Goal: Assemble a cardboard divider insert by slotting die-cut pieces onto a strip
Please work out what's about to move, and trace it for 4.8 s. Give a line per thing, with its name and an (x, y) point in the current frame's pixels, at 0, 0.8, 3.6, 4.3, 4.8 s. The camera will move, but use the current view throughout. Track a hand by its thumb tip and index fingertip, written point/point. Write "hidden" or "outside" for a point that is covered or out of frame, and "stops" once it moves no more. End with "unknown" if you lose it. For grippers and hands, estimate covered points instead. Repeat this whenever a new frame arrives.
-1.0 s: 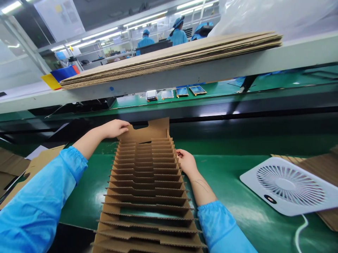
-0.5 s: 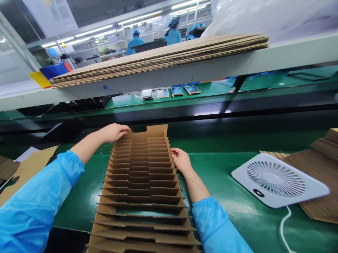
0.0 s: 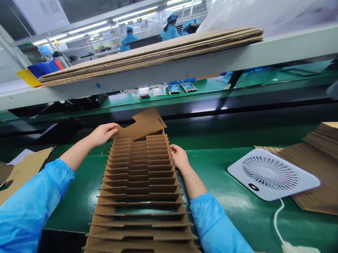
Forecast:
notched die-cut cardboard piece: (140, 127) (139, 128) (120, 121) (135, 117) (136, 121)
left hand: (119, 130)/(121, 129) (117, 129)/(119, 128) (117, 136)/(123, 117) (133, 129)/(143, 114) (133, 130)/(144, 119)

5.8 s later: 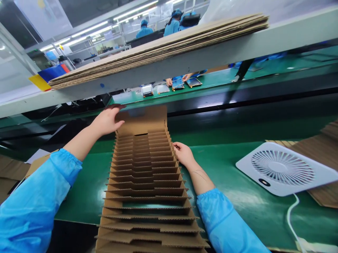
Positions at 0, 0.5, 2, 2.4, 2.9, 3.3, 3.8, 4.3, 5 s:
notched die-cut cardboard piece: (141, 122) (142, 126) (138, 121) (139, 121) (140, 122) (141, 124) (144, 125) (144, 125) (146, 127)
left hand: (123, 122)/(125, 108) (121, 124)/(125, 120) (114, 123)/(115, 120) (115, 124)/(116, 121) (116, 124)/(117, 120) (119, 124)/(120, 121) (124, 123)/(128, 120) (122, 127)/(126, 124) (125, 128)/(130, 125)

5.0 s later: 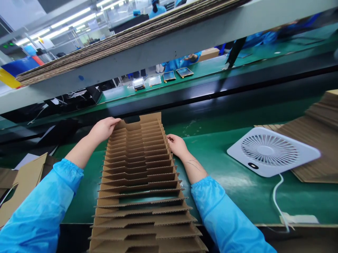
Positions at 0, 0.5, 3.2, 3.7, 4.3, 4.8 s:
notched die-cut cardboard piece: hidden hidden (15, 161) (129, 117) (130, 110) (131, 109)
left hand: (116, 124)/(122, 121) (133, 131)/(134, 122) outside/(0, 169) (117, 117)/(122, 113) (121, 109)/(125, 106) (122, 107)/(125, 105)

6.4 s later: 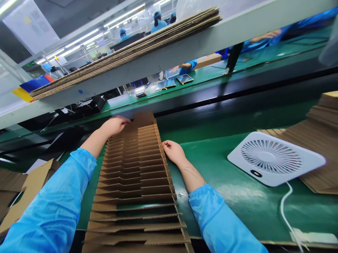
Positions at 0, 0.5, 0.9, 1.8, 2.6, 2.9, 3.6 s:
slotted cardboard divider assembly: (134, 183) (135, 183) (135, 184) (145, 182) (141, 180) stops
left hand: (125, 124)/(130, 122) (129, 131)/(134, 130) (129, 130)/(133, 130) (113, 155)/(116, 156) (116, 158)/(119, 154) stops
right hand: (163, 145)/(161, 147) (163, 145)/(161, 147) (163, 146)/(161, 147) (169, 141)/(170, 142) (150, 176)/(154, 173) (155, 174)/(161, 173) (153, 179)/(160, 173)

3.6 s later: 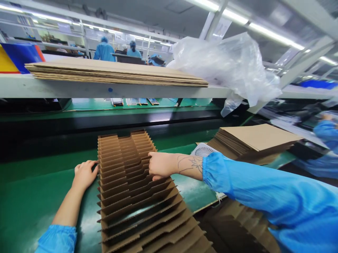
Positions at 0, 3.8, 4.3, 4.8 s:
long comb-slotted cardboard strips: hidden (262, 133) (254, 137) (253, 135)
right hand: (154, 182)/(158, 176) (267, 144)/(268, 145) (245, 161)/(239, 144) (243, 146)/(233, 141)

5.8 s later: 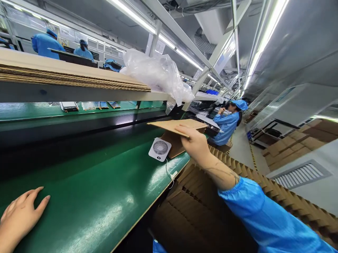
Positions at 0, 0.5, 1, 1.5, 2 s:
long comb-slotted cardboard strips: (177, 126) (87, 195) (79, 184) (79, 166) (71, 182)
left hand: (46, 191)/(42, 190) (51, 184)/(59, 185) (59, 186)/(57, 194) (42, 198)/(36, 200) outside
right hand: (183, 135)/(174, 129) (117, 210)/(105, 213) (120, 176)/(114, 173) unknown

